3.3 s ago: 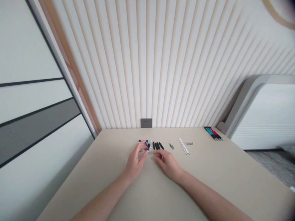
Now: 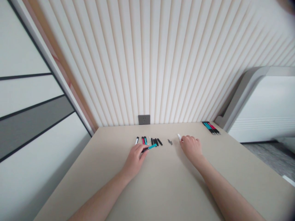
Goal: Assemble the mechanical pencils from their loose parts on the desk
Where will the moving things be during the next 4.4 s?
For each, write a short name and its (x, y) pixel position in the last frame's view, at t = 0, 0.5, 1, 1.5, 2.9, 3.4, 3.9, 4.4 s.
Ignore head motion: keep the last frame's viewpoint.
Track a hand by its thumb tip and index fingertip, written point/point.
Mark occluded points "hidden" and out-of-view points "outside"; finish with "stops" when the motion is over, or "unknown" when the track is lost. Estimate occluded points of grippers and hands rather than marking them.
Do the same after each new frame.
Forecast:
white inner lead tube: hidden hidden (177, 138) (163, 143) (160, 150) (160, 152) hidden hidden
right hand: (182, 141)/(183, 143) (184, 141)/(184, 143) (182, 141)/(182, 144) (168, 144)/(166, 146) (163, 149)/(160, 149) (159, 154)/(157, 153) (163, 150)/(161, 150) (163, 152)/(161, 152)

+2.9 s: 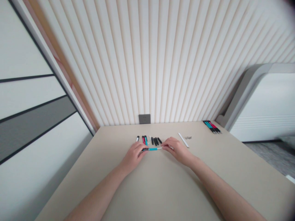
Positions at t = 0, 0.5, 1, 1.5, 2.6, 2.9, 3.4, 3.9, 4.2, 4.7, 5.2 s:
white inner lead tube: (160, 149) (161, 151) hidden hidden (163, 144) (164, 145) (163, 145) (164, 145) (163, 142) stops
right hand: (164, 148)/(161, 148) (160, 153)/(157, 152) (163, 149)/(162, 149) (164, 151)/(161, 151) (165, 144)/(165, 146) (165, 144)/(165, 147) (164, 144)/(165, 149) (168, 139)/(166, 145) (174, 139)/(172, 139) (172, 143)/(172, 142) (172, 141)/(172, 141)

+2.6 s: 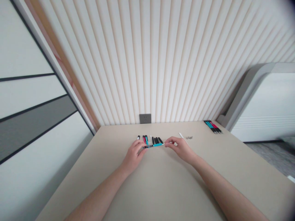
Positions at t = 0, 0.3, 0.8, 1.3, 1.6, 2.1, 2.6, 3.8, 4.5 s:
right hand: (166, 144)/(165, 146) (166, 143)/(166, 146) (165, 144)/(165, 148) (169, 139)/(166, 144) (175, 139)/(173, 139) (173, 142)/(172, 142) (173, 141)/(173, 140) (171, 137)/(170, 136) (170, 139)/(169, 137)

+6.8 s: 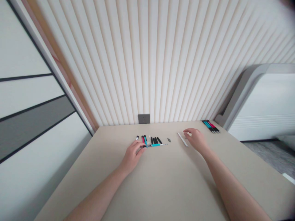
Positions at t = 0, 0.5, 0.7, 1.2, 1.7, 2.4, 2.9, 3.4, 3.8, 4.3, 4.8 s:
black pencil grip: (159, 141) (159, 141) (159, 141) (159, 141) (160, 139) (175, 130) (174, 139) (174, 140) (172, 141) (165, 147) (165, 147)
right hand: (185, 134)/(183, 133) (188, 138)/(186, 137) (188, 138)/(186, 137) (177, 137)/(174, 136) (160, 143)/(161, 141) (175, 133)/(173, 131) (174, 140)/(175, 136) (174, 141)/(175, 137) (173, 142)/(174, 138) (167, 148)/(167, 148) (168, 147)/(167, 151)

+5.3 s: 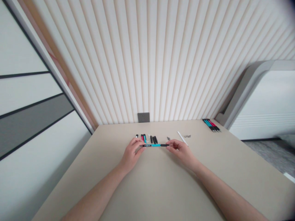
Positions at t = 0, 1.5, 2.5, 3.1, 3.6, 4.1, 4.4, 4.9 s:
right hand: (168, 147)/(166, 146) (168, 148)/(166, 144) (168, 148)/(166, 146) (180, 137)/(178, 134) (185, 135)/(184, 135) (172, 143)/(170, 143) (171, 145)/(169, 144) (169, 145)/(170, 151)

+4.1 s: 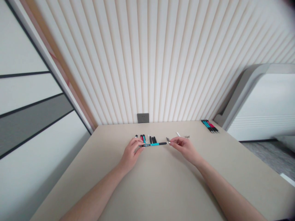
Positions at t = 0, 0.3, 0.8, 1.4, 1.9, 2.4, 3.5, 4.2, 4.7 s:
turquoise pencil barrel: (150, 145) (150, 145) (152, 147) (151, 147) (150, 145) (153, 137) (157, 134) stops
black pencil grip: (163, 144) (163, 144) (164, 146) (164, 147) (161, 150) (158, 151) (156, 146) (158, 144) (157, 143)
silver cone tip: (169, 142) (169, 144) (169, 146) (169, 147) hidden hidden (156, 151) (158, 149) hidden
left hand: (143, 147)/(145, 146) (143, 147)/(145, 146) (144, 148)/(146, 147) (144, 148)/(146, 147) (144, 144)/(144, 140) (153, 136)/(150, 128) (158, 141)/(159, 139) (159, 145)/(159, 148) (158, 144)/(158, 146)
right hand: (171, 143)/(170, 143) (170, 145)/(169, 144) (169, 145)/(169, 152) (170, 145)/(170, 150) (166, 151)/(167, 157) (160, 155)/(161, 160) (157, 126)/(155, 124) (156, 132)/(154, 125) (158, 131)/(156, 125)

